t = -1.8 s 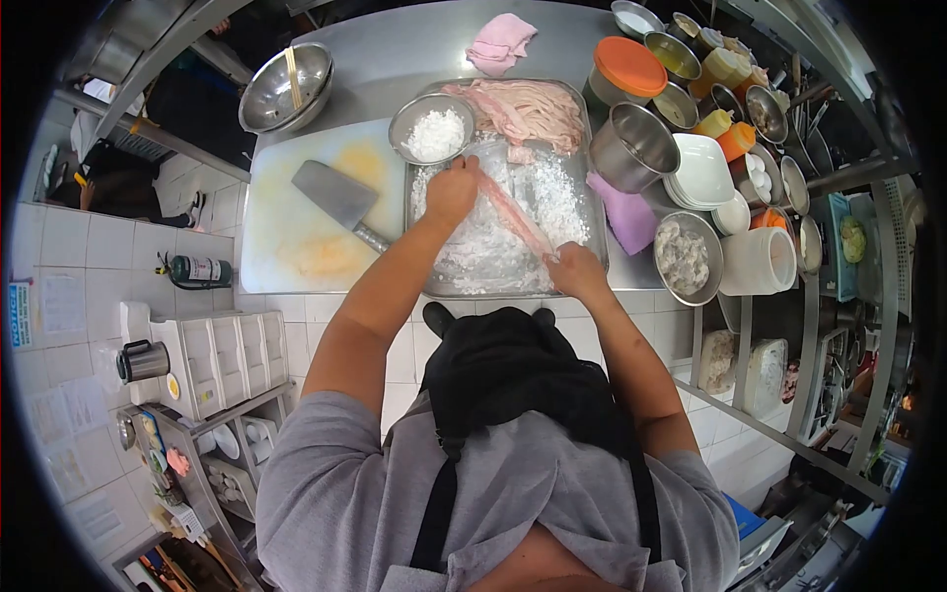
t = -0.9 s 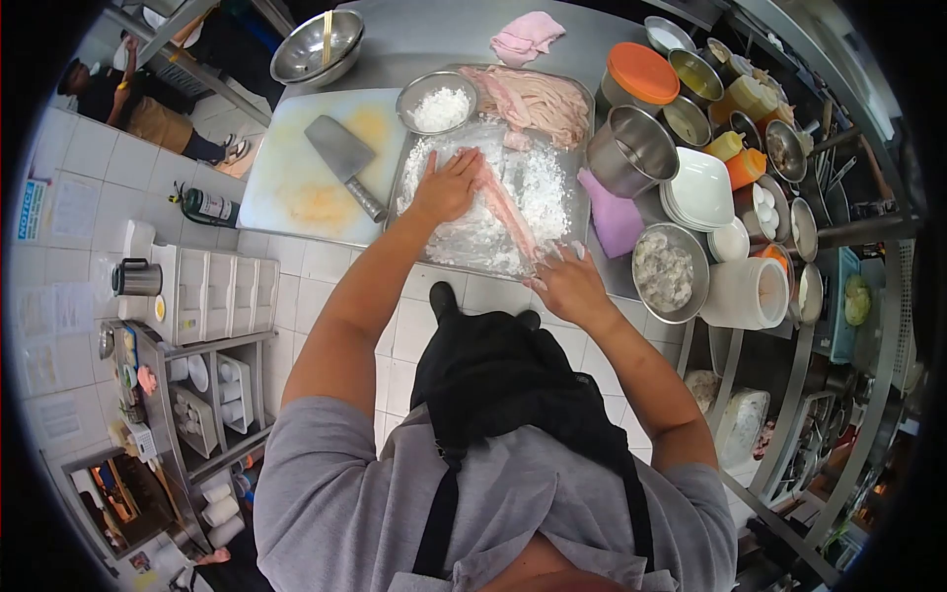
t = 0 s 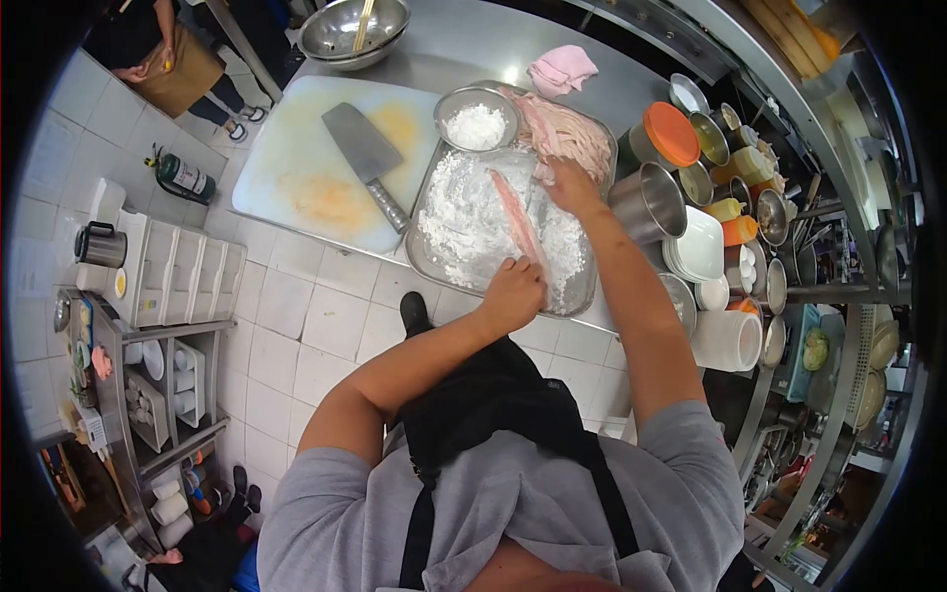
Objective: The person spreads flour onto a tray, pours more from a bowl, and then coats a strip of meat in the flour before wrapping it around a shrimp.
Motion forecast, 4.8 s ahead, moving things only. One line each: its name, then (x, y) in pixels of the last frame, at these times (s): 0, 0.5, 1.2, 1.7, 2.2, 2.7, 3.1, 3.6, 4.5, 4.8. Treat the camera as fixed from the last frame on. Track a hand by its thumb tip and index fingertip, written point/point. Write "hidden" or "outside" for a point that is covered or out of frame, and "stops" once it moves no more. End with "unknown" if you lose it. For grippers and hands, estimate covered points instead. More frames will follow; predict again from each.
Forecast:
long pink meat strip: (519, 225) (528, 231) (537, 236) (529, 235) (520, 227) (526, 233) (537, 241) (540, 241) (525, 229) (525, 229)
small pink piece of shrimp or meat: (543, 173) (553, 250) (547, 273) (547, 273) (547, 273) (547, 273) (547, 275) (545, 273) hidden hidden
left hand: (539, 303)/(537, 294) (549, 302)/(544, 298) (559, 308)/(552, 301) (553, 304)/(547, 305) (548, 302)/(542, 303) (552, 301)/(546, 301) (556, 306)/(556, 301) (555, 314)/(560, 305) (543, 291)/(539, 265) (545, 293)/(539, 266)
right hand: (544, 182)/(546, 158) (559, 263)/(561, 238) (579, 271)/(570, 256) (518, 144)/(514, 142) (474, 124)/(479, 119) (546, 228)/(540, 214) (569, 296)/(558, 280) (566, 302)/(557, 289) (549, 274)/(546, 259) (546, 270)/(544, 258)

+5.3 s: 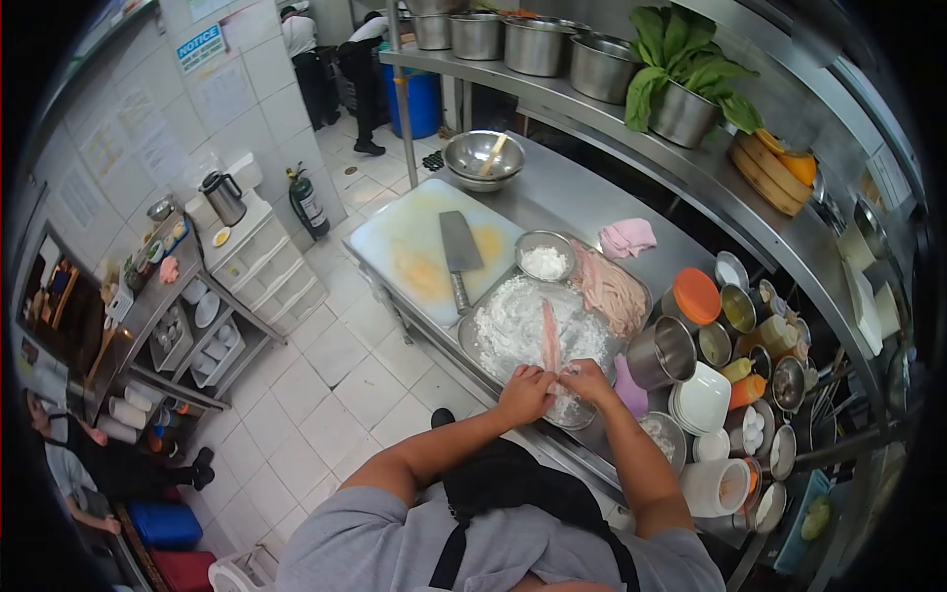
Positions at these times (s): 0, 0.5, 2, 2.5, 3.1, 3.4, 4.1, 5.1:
long pink meat strip: (550, 340) (551, 341) (552, 328) (550, 325) (551, 318) (553, 321) (554, 313) (551, 301)
left hand: (553, 398)/(555, 379) (553, 395)/(555, 379) (552, 374)/(557, 351) (552, 362)/(553, 348) (549, 347)/(554, 331) (549, 339)/(550, 323) (547, 319)/(550, 306) (551, 307)/(550, 291)
right hand: (561, 378)/(565, 377) (565, 399)/(563, 373) (562, 368)/(558, 350) (564, 368)/(561, 343) (558, 346)/(558, 329) (563, 342)/(559, 320) (561, 332)/(556, 306) (571, 325)/(579, 311)

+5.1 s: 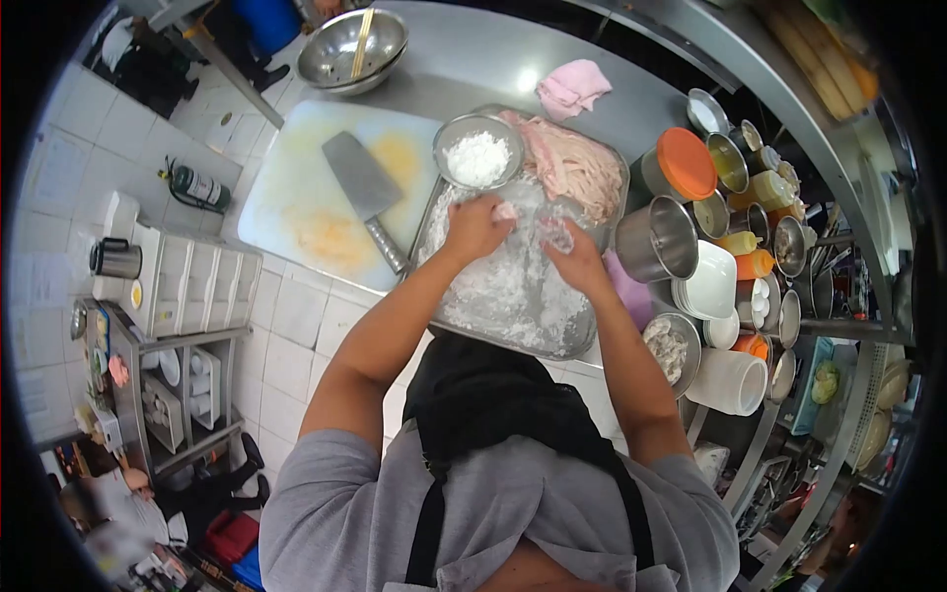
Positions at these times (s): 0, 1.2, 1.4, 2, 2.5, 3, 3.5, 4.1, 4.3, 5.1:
long pink meat strip: (505, 213) (541, 305) (526, 301) (493, 272) (523, 286) (554, 283) (539, 275) (520, 265) (510, 264) (511, 276)
wooden toothpick: hidden hidden hidden hidden hidden hidden hidden (555, 295) (512, 285) (513, 297)
left hand: (508, 222)/(499, 199) (533, 269)/(570, 283) (515, 270)/(554, 282) (497, 247)/(519, 262) (534, 267)/(557, 283) (545, 258)/(581, 278) (535, 255)/(556, 266) (511, 247)/(528, 255) (496, 248)/(517, 253) (496, 261)/(519, 267)
right hand: (543, 245)/(547, 221) (565, 334)/(560, 297) (546, 308)/(539, 271) (677, 362)/(695, 342) (740, 387)/(743, 375) (748, 373)/(747, 361) (754, 379)/(759, 374) (576, 303)/(581, 288) (523, 298)/(532, 291) (521, 318)/(522, 298)

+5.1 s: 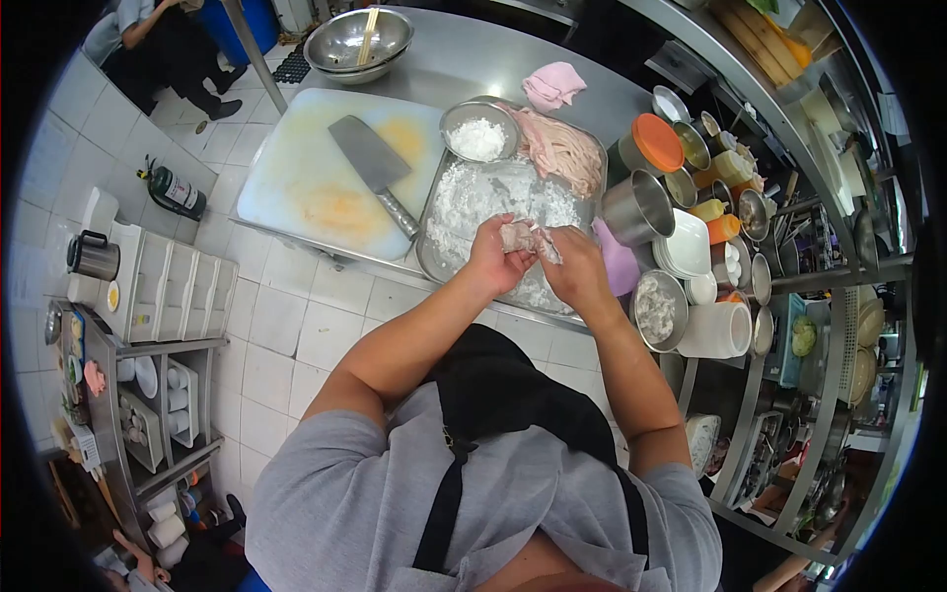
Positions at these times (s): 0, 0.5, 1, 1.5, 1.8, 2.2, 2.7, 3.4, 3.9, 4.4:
long pink meat strip: (518, 237) (523, 245) (513, 250) (535, 254) (624, 210) (641, 189) (636, 207) stops
left hand: (511, 215)/(531, 221) (517, 224)/(534, 228) (511, 229)/(530, 233) (521, 215)/(560, 230) (526, 220)/(565, 231) (458, 249)/(492, 235) (502, 242)/(526, 234) (506, 238)/(514, 233) (444, 216)/(461, 215) (363, 212)/(382, 209)
right hand: (543, 255)/(545, 235) (544, 263)/(546, 242) (526, 272)/(529, 249) (553, 276)/(545, 237) (634, 232)/(641, 203) (650, 200)/(657, 187) (716, 230)/(715, 220) (675, 301)/(683, 285) (536, 156)/(550, 149) (567, 128)/(575, 128)

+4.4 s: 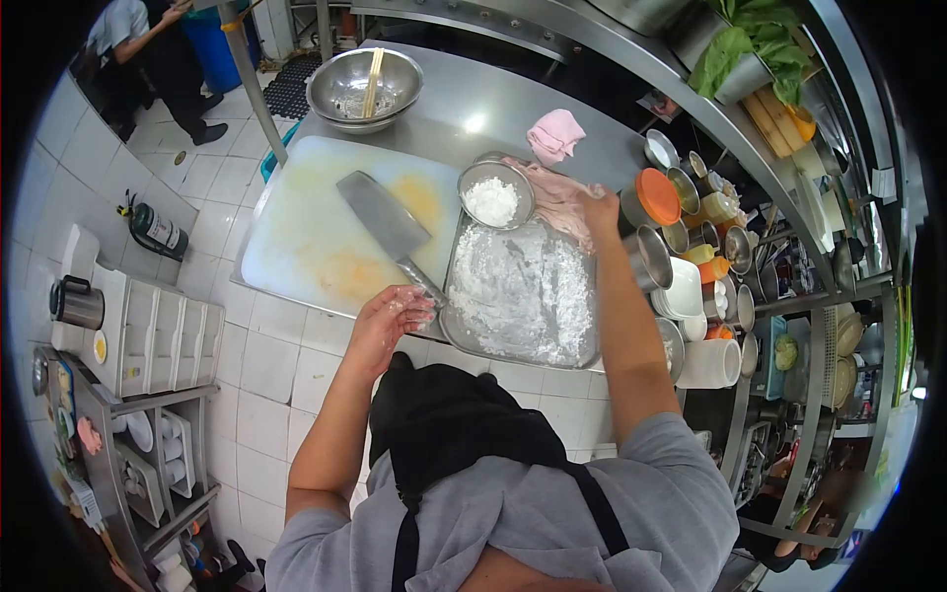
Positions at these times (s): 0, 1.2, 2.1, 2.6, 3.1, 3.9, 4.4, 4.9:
long pink meat strip: (574, 195) (604, 221) (611, 242) (610, 238) (626, 285) (616, 321) (609, 332) (597, 344)
short pink meat strip: hidden hidden (595, 212) (559, 179) (571, 211) hidden hidden hidden
left hand: (404, 297)/(420, 292) (608, 236)/(600, 219) (592, 215)/(593, 222) (541, 153)/(555, 160) (571, 164)/(578, 171) (544, 261)/(550, 255) (556, 242)/(560, 238) (561, 219)/(564, 208)
right hand: (578, 189)/(585, 188) (618, 205)/(616, 204) (624, 251)/(625, 233) (647, 237)/(646, 226) (632, 279)/(628, 268) (627, 323)/(626, 314) (622, 332)/(623, 321) (614, 338)/(614, 332)

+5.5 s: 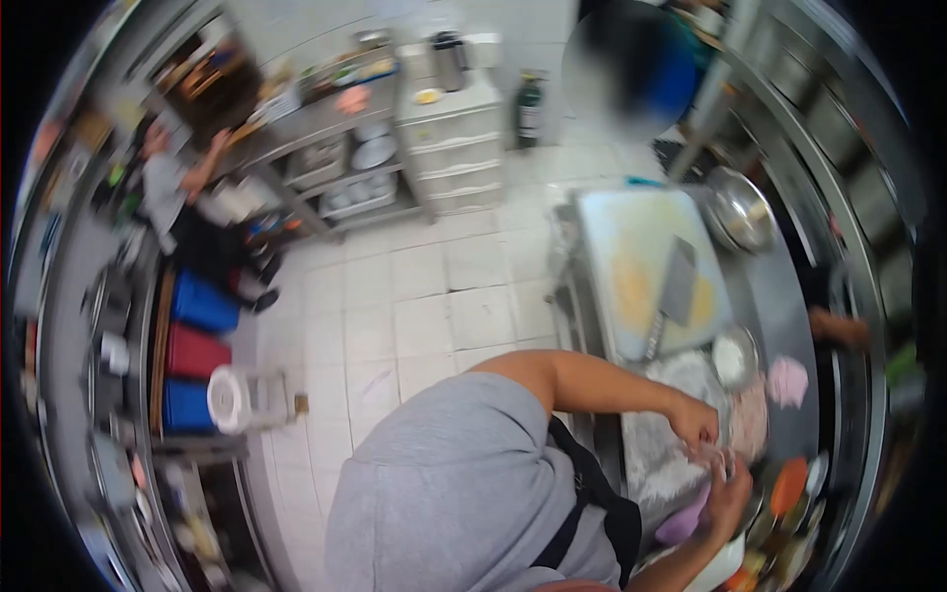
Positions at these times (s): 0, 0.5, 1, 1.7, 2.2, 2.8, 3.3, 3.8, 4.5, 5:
long pink meat strip: (716, 459) (695, 423) (694, 427) (720, 441) (740, 440) (691, 442) (693, 438) (687, 446) (684, 452) (695, 440)
left hand: (692, 460)/(700, 456) (668, 427)/(674, 420) (674, 424)/(681, 417) (718, 416)/(724, 420) (742, 412)/(749, 416) (689, 431)/(703, 430) (671, 449)/(691, 445) (694, 425)/(710, 423) (685, 441)/(704, 441) (663, 454)/(682, 454)
right hand: (717, 464)/(723, 452) (706, 433)/(707, 425) (713, 437)/(716, 430) (717, 472)/(725, 458) (731, 475)/(742, 467) (659, 482)/(666, 477) (642, 485)/(646, 482) (634, 487)/(638, 484) (634, 491)/(639, 487) (642, 486)/(647, 485)

